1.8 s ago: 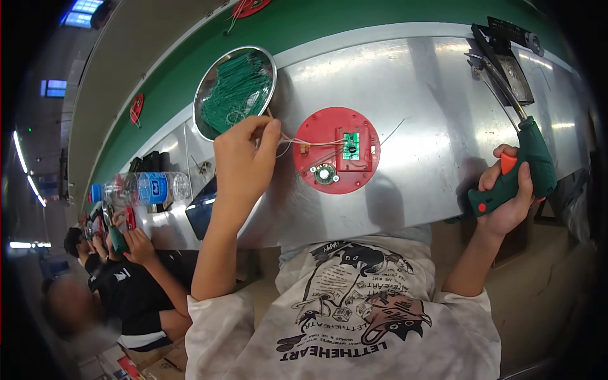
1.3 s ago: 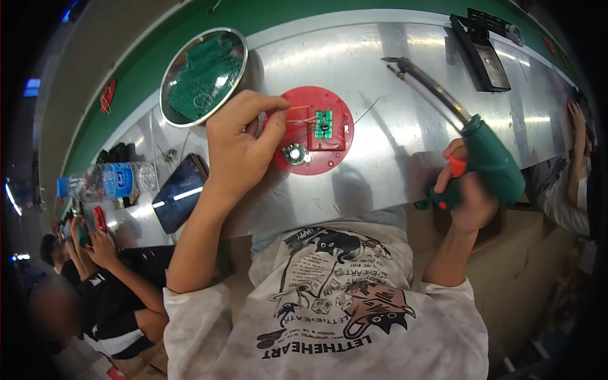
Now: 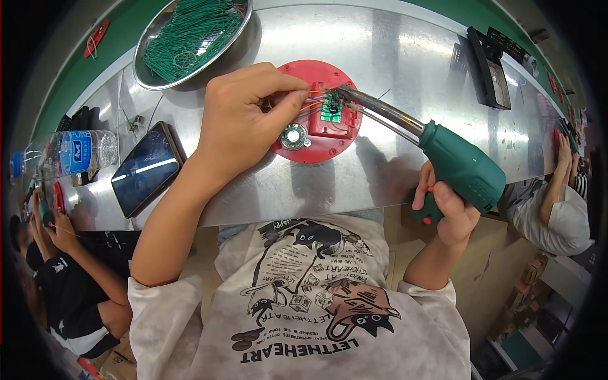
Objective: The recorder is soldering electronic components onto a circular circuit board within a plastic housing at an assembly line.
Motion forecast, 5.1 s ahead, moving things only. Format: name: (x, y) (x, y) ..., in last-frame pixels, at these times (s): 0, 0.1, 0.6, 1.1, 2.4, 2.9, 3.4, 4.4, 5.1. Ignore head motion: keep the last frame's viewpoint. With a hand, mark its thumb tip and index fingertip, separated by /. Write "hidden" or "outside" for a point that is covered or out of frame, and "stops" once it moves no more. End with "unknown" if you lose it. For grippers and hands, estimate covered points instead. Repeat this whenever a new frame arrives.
green soldering gun: (456, 163) (468, 162) (506, 154) (511, 149) (508, 158) (513, 151) stops
red round housing with circuit board: (314, 111) (316, 111) (318, 109) (338, 64) (508, 27) stops
red round housing with circuit board: hidden hidden hidden hidden outside (316, 59) stops
left hand: (298, 96)/(301, 88) (300, 97)/(303, 88) (305, 97)/(303, 90) (277, 108)/(282, 60) outside (322, 57)/(331, 30) (289, 55)/(303, 40) (216, 12)/(218, 8) (327, 11)/(326, 8)
right hand: (440, 189)/(430, 154) (452, 186)/(440, 154) (499, 162)/(480, 140) (506, 160)/(486, 141) (501, 164)/(487, 146) (505, 155)/(488, 138) stops

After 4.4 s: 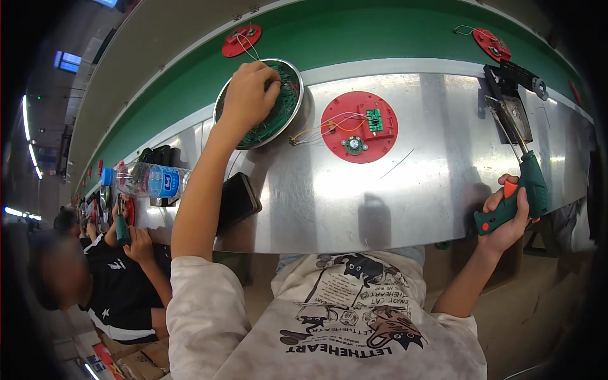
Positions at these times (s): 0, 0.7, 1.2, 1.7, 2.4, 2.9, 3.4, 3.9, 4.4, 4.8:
green soldering gun: (532, 182) (532, 182) (537, 188) (484, 207) (473, 201) (493, 196) (491, 198) (475, 207) (476, 199) (522, 177)
red round housing with circuit board: (359, 127) (359, 127) (359, 127) (364, 147) stops
left hand: (276, 82)/(277, 79) (357, 92)/(357, 87) (356, 133)/(358, 124) (365, 155)/(367, 145) (365, 152)/(360, 146) (364, 152)/(361, 147) stops
right hand: (525, 191)/(510, 178) (524, 189)/(510, 177) (527, 196)/(513, 178) (468, 229)/(463, 198) (456, 226)/(453, 197) (478, 219)/(469, 195) (472, 217)/(470, 190) (456, 229)/(453, 205) (456, 224)/(455, 190) (510, 191)/(493, 178)

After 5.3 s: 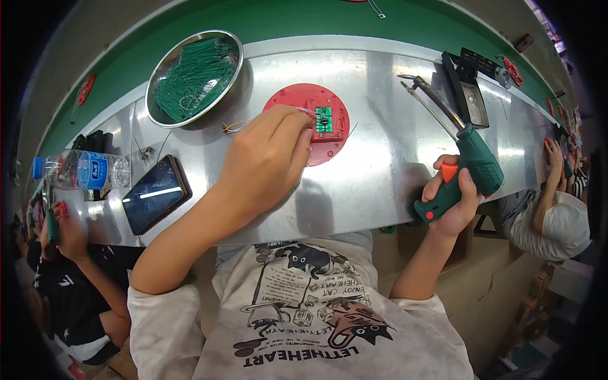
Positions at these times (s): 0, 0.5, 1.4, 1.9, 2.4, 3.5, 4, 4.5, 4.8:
green soldering gun: (478, 159) (490, 183) (488, 182) (492, 180) (491, 173) (437, 197) (404, 209) (407, 203) (415, 205)
red round housing with circuit board: (307, 124) (329, 34) outside stops
red round housing with circuit board: hidden outside (379, 4) (314, 133) (266, 156) stops
left hand: (304, 133)/(306, 120) (313, 44)/(306, 18) (380, 4)/outside (283, 154)/(281, 139) (206, 65)/(207, 56) (241, 148)/(242, 137) (260, 164)/(258, 157) stops
right hand: (470, 170)/(449, 157) (482, 186)/(465, 171) (476, 184)/(463, 167) (481, 187)/(465, 167) (481, 178)/(465, 164) (421, 218)/(411, 180) (375, 232)/(379, 205) (383, 231)/(385, 190) (389, 231)/(390, 188)

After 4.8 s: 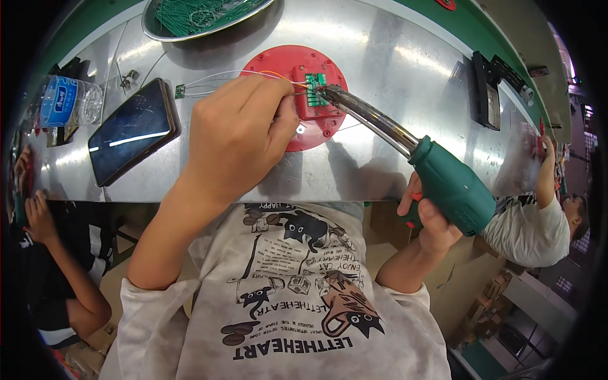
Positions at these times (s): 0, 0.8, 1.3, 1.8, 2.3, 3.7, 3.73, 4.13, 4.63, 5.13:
green soldering gun: (448, 182) (451, 183) (457, 184) (446, 193) (446, 183) (467, 155) (468, 154) (467, 160) (456, 168) (457, 166)
left hand: (285, 102)/(286, 91) (286, 97)/(287, 87) (276, 92)/(278, 85) (287, 101)/(295, 88) (289, 100)/(295, 90) (289, 126)/(298, 109) (290, 130)/(300, 111) (289, 104)/(290, 94) (289, 88)/(309, 66) (300, 90)/(303, 49)
right hand: (419, 205)/(423, 160) (425, 206)/(415, 168) (433, 206)/(422, 169) (411, 213)/(416, 180) (419, 206)/(419, 166) (457, 171)/(437, 145) (457, 170)/(437, 144) (455, 176)/(440, 146) (436, 185)/(423, 152) (437, 184)/(422, 155)

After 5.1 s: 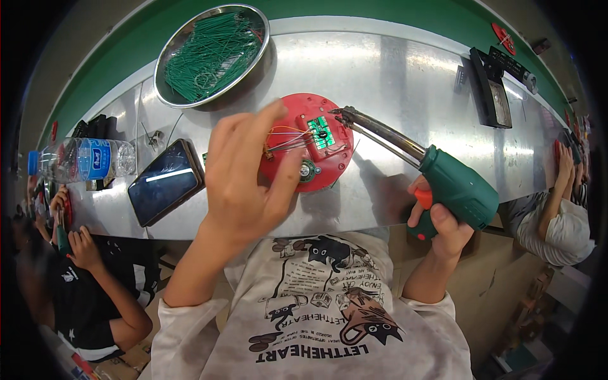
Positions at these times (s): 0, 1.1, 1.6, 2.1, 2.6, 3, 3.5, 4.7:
green soldering gun: (457, 184) (440, 196) (440, 185) (482, 186) (494, 165) (511, 171) (509, 188) (511, 173)
red round housing with circuit board: (306, 142) (304, 141) (300, 144) (305, 146) (330, 130) (386, 13) outside outside
red round housing with circuit board: outside outside outside outside outside outside outside (305, 125)
left hand: (294, 144)/(287, 110) (291, 140)/(292, 129) (294, 138)/(295, 131) (292, 138)/(294, 129) (294, 141)/(288, 110) (350, 26)/outside outside (212, 57)/(219, 53)
right hand: (435, 207)/(423, 177) (414, 219)/(413, 189) (417, 211)/(418, 173) (461, 209)/(449, 181) (482, 176)/(476, 145) (503, 176)/(488, 164) (498, 191)/(491, 174) (503, 174)/(493, 161)

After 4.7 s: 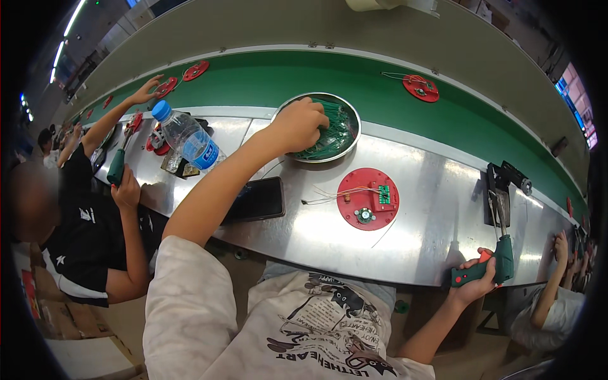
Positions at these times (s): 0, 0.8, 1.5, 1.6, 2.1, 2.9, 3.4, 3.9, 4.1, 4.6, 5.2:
green soldering gun: (503, 256) (506, 258) (500, 246) (502, 250) (494, 248) (456, 253) (451, 253) (454, 251) (455, 252) stops
left hand: (315, 129)/(320, 127) (322, 127)/(319, 123) (321, 120)/(320, 119) (324, 121)/(322, 121) (329, 115)/(334, 113) (355, 202)/(358, 196) (352, 208)/(358, 201) (351, 204)/(358, 200) (351, 207)/(357, 202) (352, 205)/(357, 200) (353, 202)/(355, 197)
right hand: (495, 257)/(489, 248) (500, 254)/(492, 245) (495, 249)/(484, 242) (497, 253)/(485, 247) (488, 254)/(480, 242) (436, 268)/(442, 244) (431, 266)/(434, 244) (433, 266)/(436, 245) (435, 265)/(436, 248) (435, 265)/(434, 251) (435, 269)/(438, 254)

